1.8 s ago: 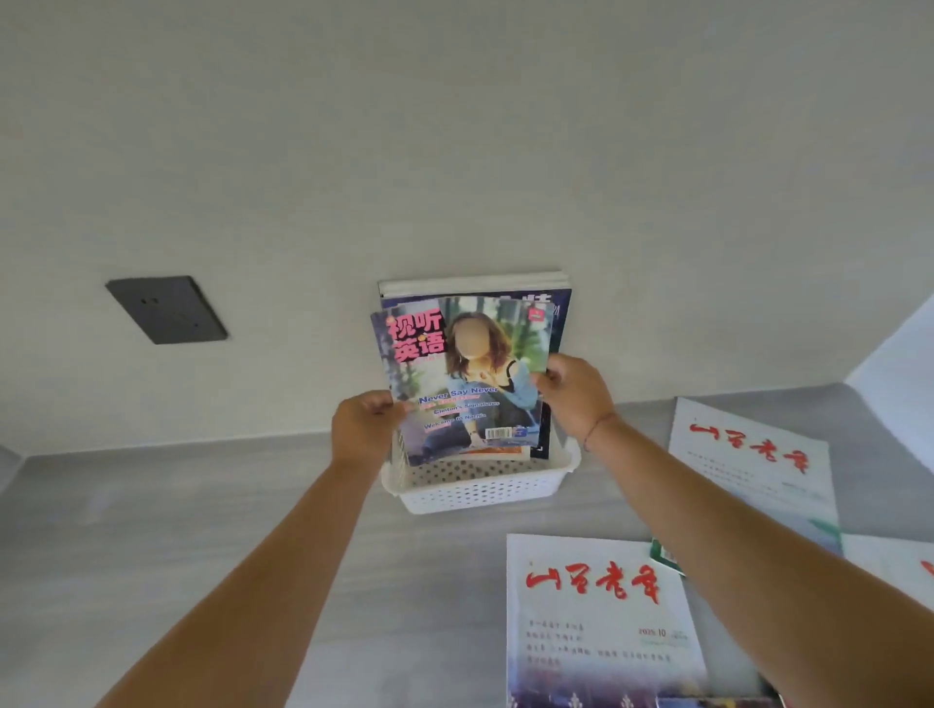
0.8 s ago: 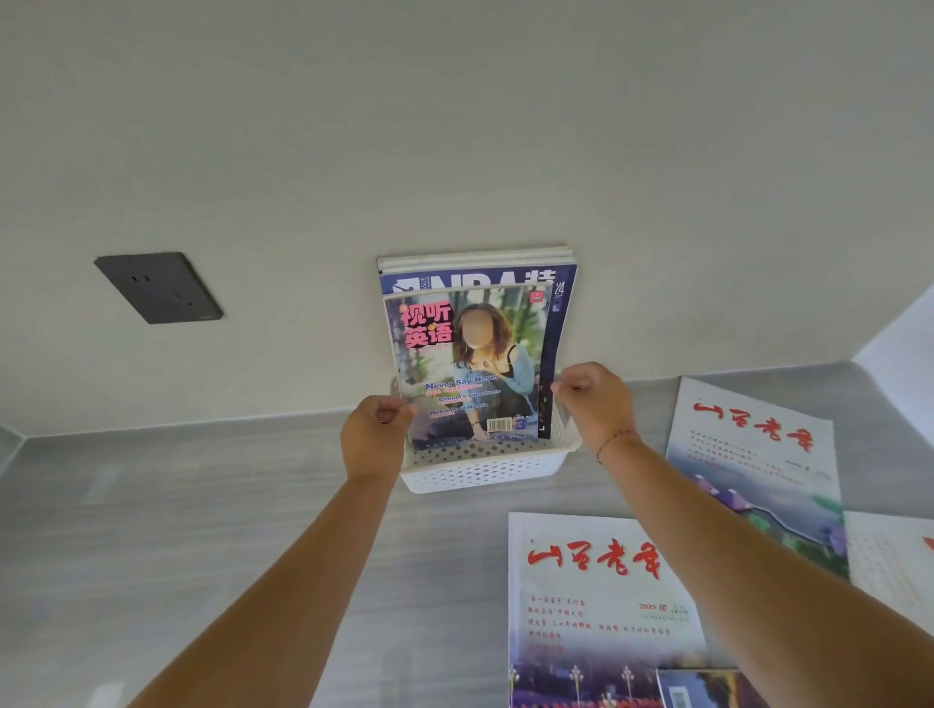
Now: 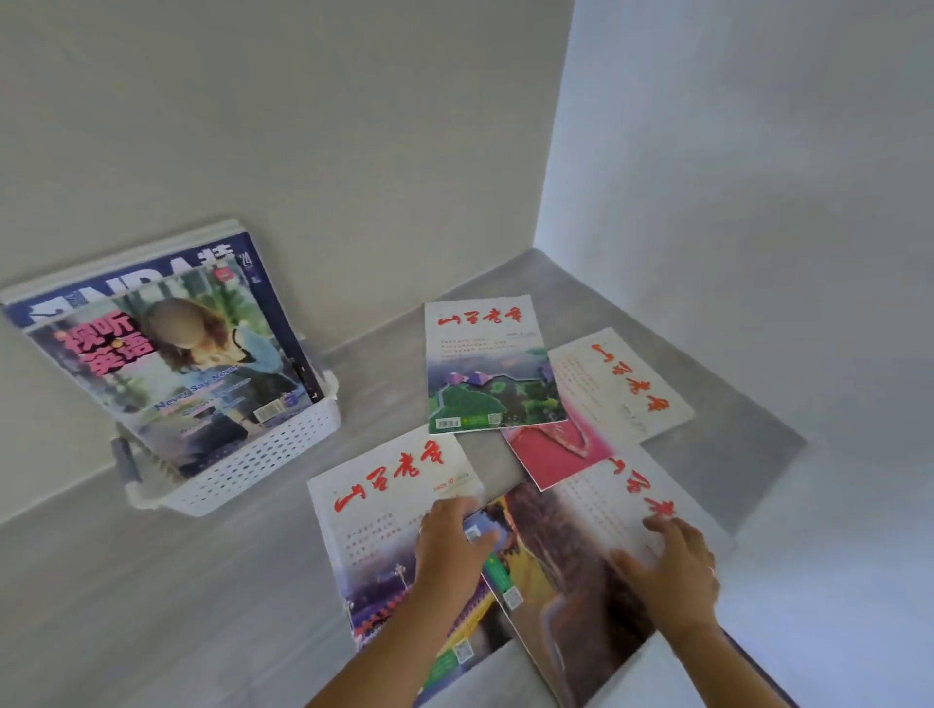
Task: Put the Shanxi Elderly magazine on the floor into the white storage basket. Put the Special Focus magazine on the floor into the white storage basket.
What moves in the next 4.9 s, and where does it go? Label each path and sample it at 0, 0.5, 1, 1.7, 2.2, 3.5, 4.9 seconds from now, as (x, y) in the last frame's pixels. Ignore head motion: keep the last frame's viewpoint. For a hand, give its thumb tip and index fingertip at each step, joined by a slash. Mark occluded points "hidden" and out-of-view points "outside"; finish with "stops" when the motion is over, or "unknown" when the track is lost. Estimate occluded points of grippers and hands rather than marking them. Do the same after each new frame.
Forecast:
Shanxi Elderly magazine with autumn forest cover: (591, 562) (596, 566) (632, 584) (663, 632) (522, 492) (231, 360) (206, 275)
Special Focus magazine: hidden hidden hidden hidden (654, 615) hidden (618, 571)
left hand: (493, 528)/(476, 503) (532, 504)/(506, 483) (551, 557)/(536, 505) (594, 580)/(584, 534) (458, 471)/(455, 463) (127, 401)/(120, 407) (553, 540)/(542, 507)
right hand: (611, 551)/(640, 522) (630, 568)/(696, 542) (676, 591)/(692, 601) (745, 651)/(728, 636) (601, 515)/(591, 501) (283, 326)/(293, 323) (638, 579)/(709, 565)

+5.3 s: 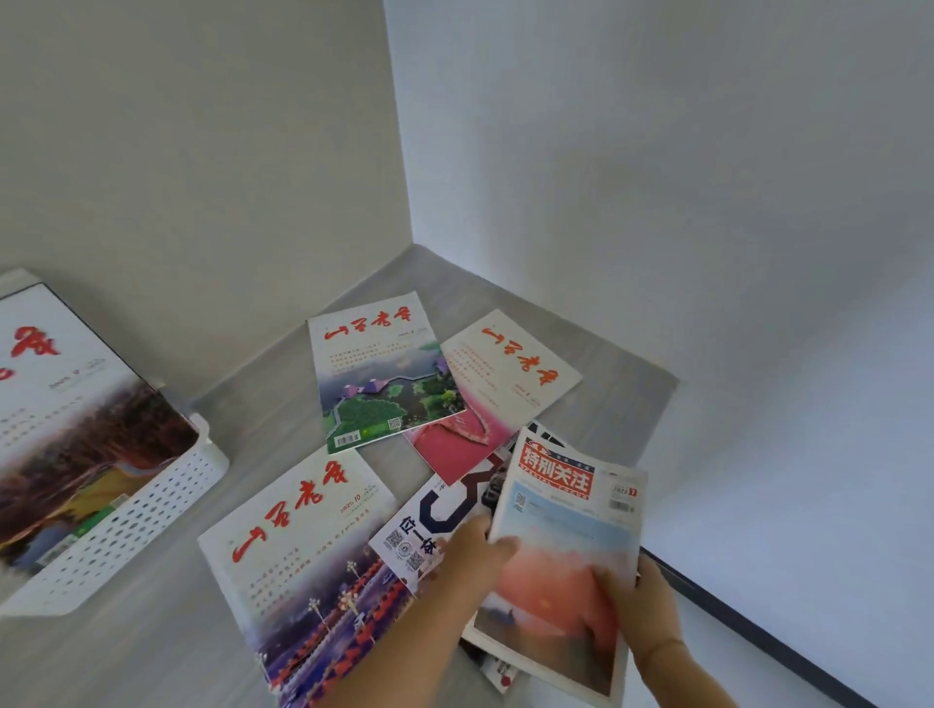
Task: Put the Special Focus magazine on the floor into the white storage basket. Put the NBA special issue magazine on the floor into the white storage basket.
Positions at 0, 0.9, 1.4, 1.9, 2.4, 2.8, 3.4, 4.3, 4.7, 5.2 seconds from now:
Special Focus magazine: (562, 562) (73, 396) outside (32, 447) (20, 449) stops
white NBA special issue magazine: (445, 526) (445, 526) (445, 526) (445, 526) (445, 526) (445, 526) (541, 554) (525, 533) (189, 391) outside
left hand: (515, 533)/(504, 516) (7, 485)/(25, 469) outside outside outside (347, 552)/(330, 531) (473, 537)/(449, 533) (440, 516)/(442, 501) (102, 459)/(96, 435) outside
right hand: (591, 564)/(604, 562) (208, 366)/(222, 377) (87, 400)/(95, 413) (120, 392)/(120, 391) (164, 388)/(173, 375) (447, 501)/(467, 466) (583, 558)/(596, 560) (602, 523)/(595, 518) (318, 374)/(336, 385) (88, 359)/(127, 362)

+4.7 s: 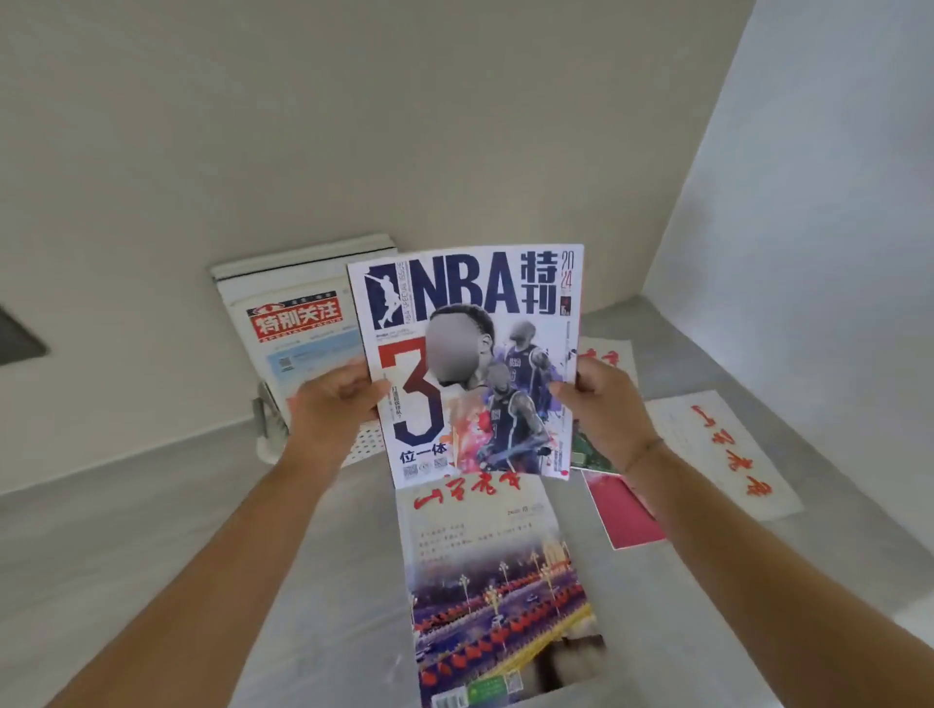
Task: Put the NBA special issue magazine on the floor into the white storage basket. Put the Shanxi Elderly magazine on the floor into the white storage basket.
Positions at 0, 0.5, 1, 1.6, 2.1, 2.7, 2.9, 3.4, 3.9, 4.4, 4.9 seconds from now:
white NBA special issue magazine: (474, 365) (317, 314) (333, 347) (324, 350) (324, 350) (324, 350) (324, 350) (324, 350) hidden hidden hidden
Shanxi Elderly magazine with purple street cover: (496, 584) (496, 584) (496, 584) (496, 584) (487, 575) (483, 543) (451, 486) (335, 312) (333, 355) stops
left hand: (394, 389)/(400, 370) (243, 344)/(240, 325) (263, 379)/(255, 378) (325, 453)/(303, 438) (424, 546)/(415, 545) (430, 538)/(432, 510) (377, 494)/(386, 471) (253, 336)/(250, 325) (261, 379)/(251, 379) (278, 382)/(240, 372) (502, 374)/(479, 358)
right hand: (559, 389)/(567, 404) (393, 309)/(411, 321) (401, 340)/(410, 341) (475, 406)/(485, 396) (526, 557)/(544, 527) (521, 537)/(516, 510) (504, 490)/(494, 472) (407, 310)/(401, 292) (399, 340)/(398, 344) (431, 348)/(429, 349) (626, 404)/(643, 391)

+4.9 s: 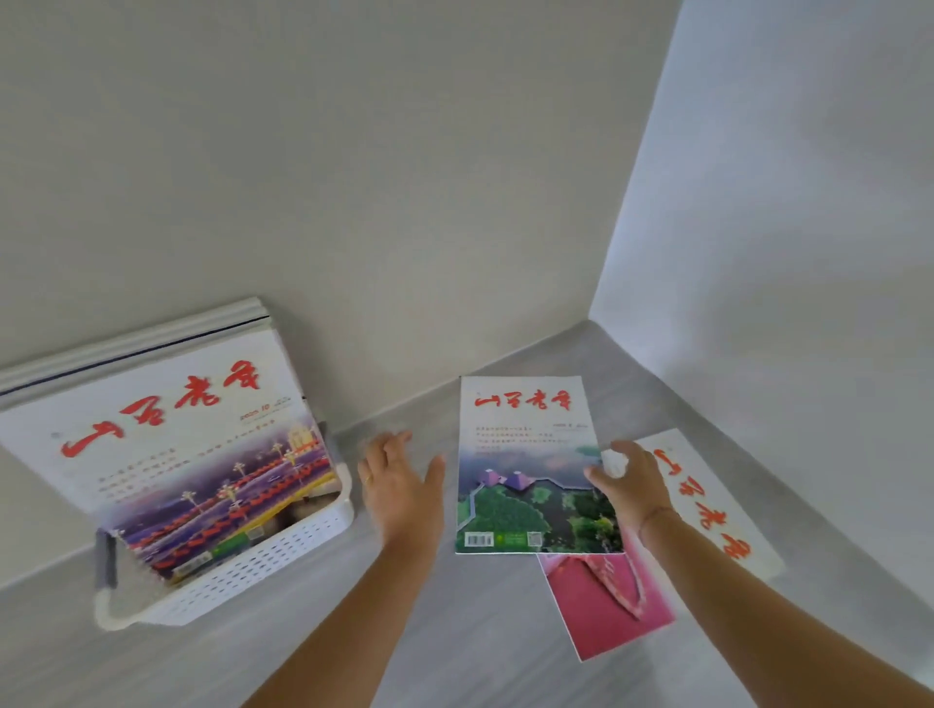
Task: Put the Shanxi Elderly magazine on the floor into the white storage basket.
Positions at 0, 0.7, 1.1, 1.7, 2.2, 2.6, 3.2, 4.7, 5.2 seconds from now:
Shanxi Elderly magazine with green landscape cover: (531, 464) (534, 462) (532, 426) (204, 381) (215, 456) (214, 455) (194, 454) stops
Shanxi Elderly magazine with pink cover: (657, 547) (657, 547) (657, 547) (657, 547) (657, 547) (657, 547) (657, 547) (585, 488) (195, 405)
left hand: (435, 453)/(406, 433) (493, 449)/(486, 437) (477, 438)/(475, 416) (106, 472)/(108, 445) (121, 525)/(109, 526) (123, 527)/(116, 521) (418, 470)/(395, 441) (509, 480)/(512, 473) (100, 490)/(99, 472)
right hand: (586, 468)/(604, 447) (575, 476)/(584, 449) (578, 461)/(578, 462) (322, 381)/(311, 365) (308, 438)/(307, 436) (300, 426)/(319, 413) (565, 492)/(594, 477) (643, 535)/(645, 523) (332, 377)/(314, 376)

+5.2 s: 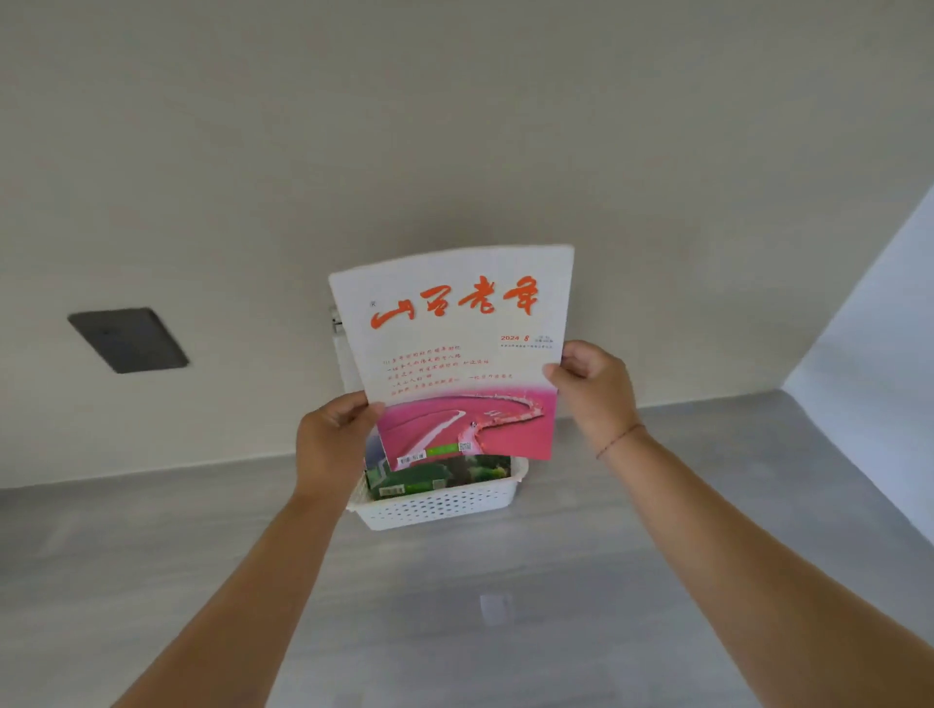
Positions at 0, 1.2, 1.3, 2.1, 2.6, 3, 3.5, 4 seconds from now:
Shanxi Elderly magazine with pink cover: (460, 362) (430, 408) (431, 407) (453, 434) (702, 539) outside outside outside
white perforated storage basket: (441, 505) (441, 505) (441, 505) (453, 539) (649, 642) (855, 699) (932, 667) (932, 658)
left hand: (379, 404)/(390, 390) (365, 437)/(360, 401) (378, 430)/(363, 400) (408, 475)/(388, 439) (618, 542)/(599, 480) (862, 587)/(850, 525) outside outside
right hand: (550, 370)/(540, 365) (495, 393)/(494, 371) (486, 398)/(488, 375) (487, 453)/(499, 414) (732, 578)/(756, 532) outside outside outside

